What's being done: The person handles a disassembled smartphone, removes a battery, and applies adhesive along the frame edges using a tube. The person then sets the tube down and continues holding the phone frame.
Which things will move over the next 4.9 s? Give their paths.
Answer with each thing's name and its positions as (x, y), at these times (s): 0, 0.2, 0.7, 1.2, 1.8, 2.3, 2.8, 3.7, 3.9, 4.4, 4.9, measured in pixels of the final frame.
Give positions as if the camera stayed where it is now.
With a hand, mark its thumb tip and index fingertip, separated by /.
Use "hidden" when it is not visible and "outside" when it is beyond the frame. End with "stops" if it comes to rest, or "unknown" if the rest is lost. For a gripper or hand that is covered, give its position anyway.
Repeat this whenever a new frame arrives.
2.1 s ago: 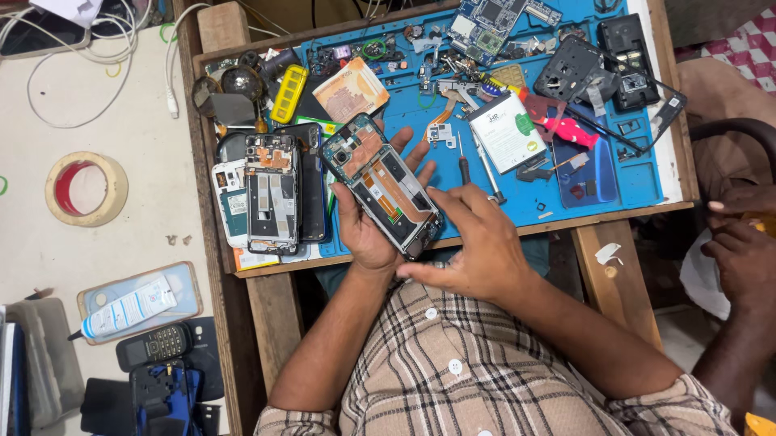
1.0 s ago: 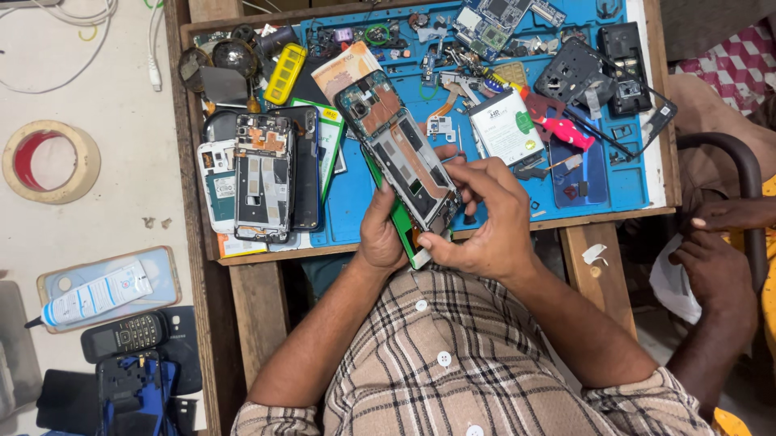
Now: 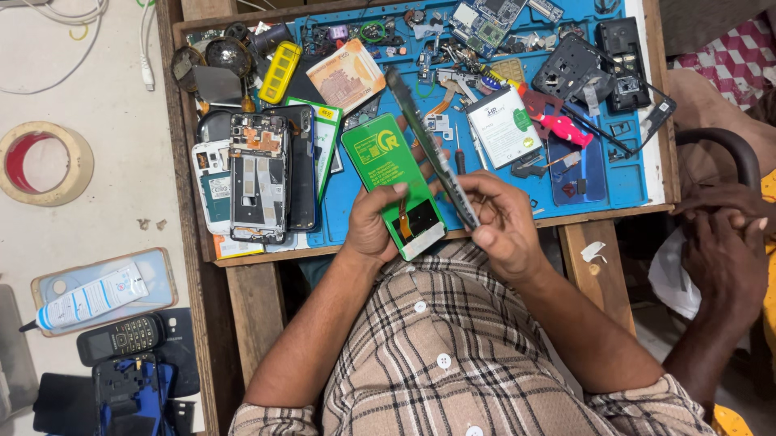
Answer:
disassembled smartphone frame: (433, 151) (451, 135) (412, 137) (392, 136) stops
green-backed display panel with orange flex cable: (393, 187) (393, 190) (324, 187) (275, 176) (326, 173) (334, 173) (328, 181) (297, 178) (349, 174) (407, 81) (425, 33)
left hand: (402, 189)/(407, 123) (368, 167)/(415, 123) (316, 191)/(344, 118) (253, 162)/(281, 102) (312, 155)/(351, 119) (316, 154)/(351, 114) (251, 141)/(333, 110) (223, 172)/(286, 107) (300, 164)/(378, 130) (375, 243)/(324, 155) (413, 168)/(410, 153)
right hand: (483, 233)/(449, 184) (488, 221)/(471, 165) (422, 206)/(456, 150) (399, 204)/(435, 150) (388, 223)/(395, 216) (399, 216)/(401, 212) (437, 193)/(438, 179) (396, 262)/(412, 200) (389, 252)/(410, 150) (427, 158)/(435, 76) (454, 96)/(456, 15)

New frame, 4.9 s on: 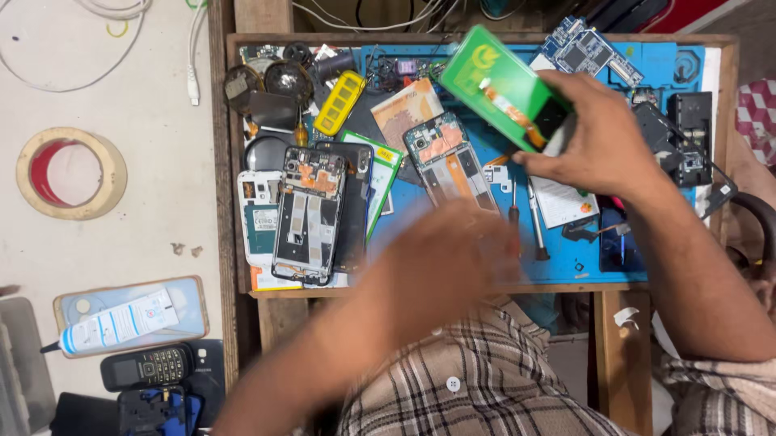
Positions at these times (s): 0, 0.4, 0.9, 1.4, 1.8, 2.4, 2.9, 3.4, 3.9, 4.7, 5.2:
disassembled smartphone frame: (451, 173) (451, 173) (451, 173) (450, 181) (447, 181) (418, 238) (380, 227) (369, 214) (445, 229) (478, 215) (473, 208)
green-backed display panel with orange flex cable: (507, 94) (520, 86) (484, 79) (437, 97) (429, 105) (431, 103) (433, 105) (442, 106) (449, 100) stops
left hand: (483, 252)/(479, 230) (404, 130)/(393, 106) (384, 89)/(375, 56) (506, 212)/(442, 127) (486, 210)/(454, 136) (394, 264)/(420, 169) (331, 225)/(392, 161) (311, 202)/(373, 147) (388, 177)/(467, 180) (439, 199)/(438, 187) (438, 194)/(435, 176)
right hand: (523, 161)/(542, 79) (546, 145)/(553, 54) (524, 130)/(505, 43) (485, 127)/(442, 49) (487, 130)/(446, 60) (487, 128)/(444, 51) (488, 135)/(439, 61) (478, 139)/(443, 58) (462, 202)/(455, 165) (489, 217)/(502, 213) (496, 212)/(496, 197)

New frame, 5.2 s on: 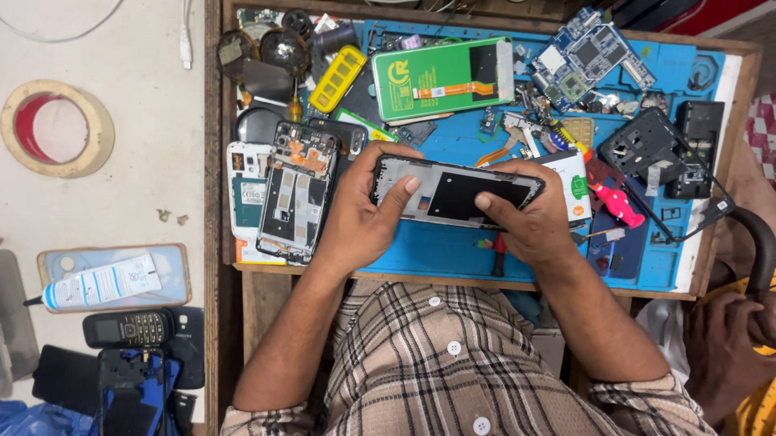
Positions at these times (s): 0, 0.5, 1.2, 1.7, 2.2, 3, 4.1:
disassembled smartphone frame: (456, 194) (458, 192) (465, 179) (456, 202) (476, 192) (499, 202) (507, 201)
left hand: (418, 179)/(416, 160) (426, 186)/(421, 152) (426, 176)/(414, 135) (439, 202)/(435, 157) (464, 215)/(482, 184) (477, 221)/(499, 200) (479, 200)/(511, 180)
right hand: (478, 199)/(480, 184) (475, 194)/(483, 179) (488, 191)/(499, 170) (480, 199)/(473, 161) (500, 175)/(523, 132) (509, 188)/(505, 135) (545, 185)/(554, 92)

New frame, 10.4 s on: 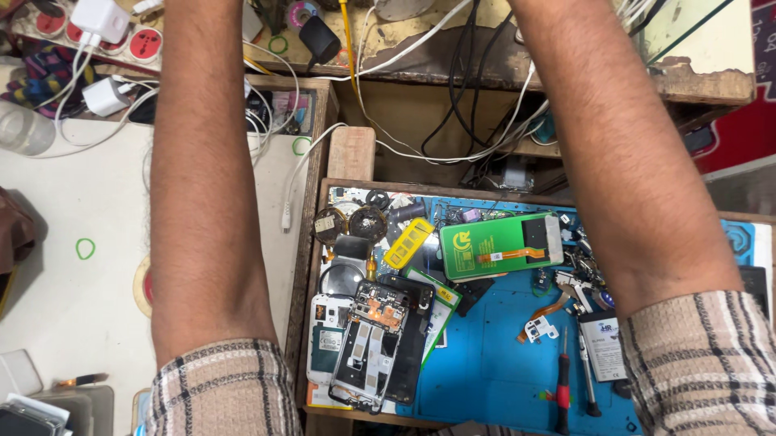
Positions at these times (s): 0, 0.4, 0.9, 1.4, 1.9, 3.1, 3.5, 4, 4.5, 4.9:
disassembled smartphone frame: hidden hidden outside (406, 131) (449, 252) (469, 248) (453, 238) (408, 255) (406, 323) (411, 320)

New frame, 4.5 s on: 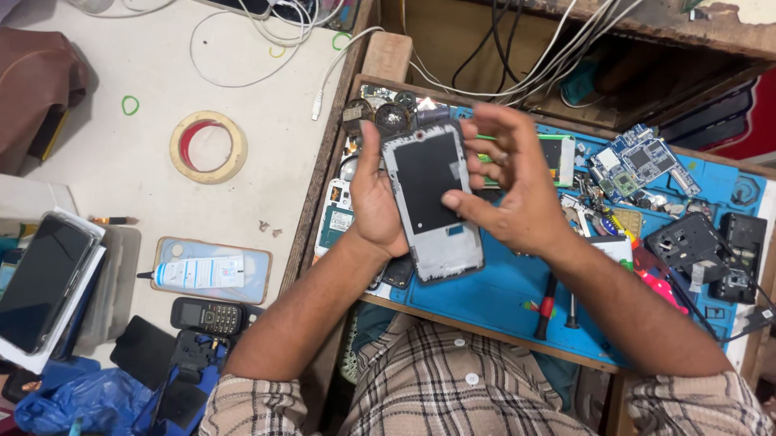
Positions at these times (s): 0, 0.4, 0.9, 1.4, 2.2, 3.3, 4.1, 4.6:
disassembled smartphone frame: (433, 201) (435, 208) (442, 213) (449, 198) (442, 210) (461, 180) (424, 170) (434, 176)
left hand: (357, 122)/(465, 134) (384, 133)/(469, 146) (397, 126)/(476, 150) (416, 163)/(481, 174) (414, 176)/(478, 195) (425, 159)/(479, 165) (368, 187)/(445, 141) (383, 196)/(455, 148)
right hand: (450, 201)/(477, 121) (431, 205)/(439, 134) (443, 190)/(443, 139) (460, 176)/(463, 130) (450, 194)/(446, 156) (452, 169)/(454, 99) (484, 240)/(481, 229) (465, 266)/(463, 256)

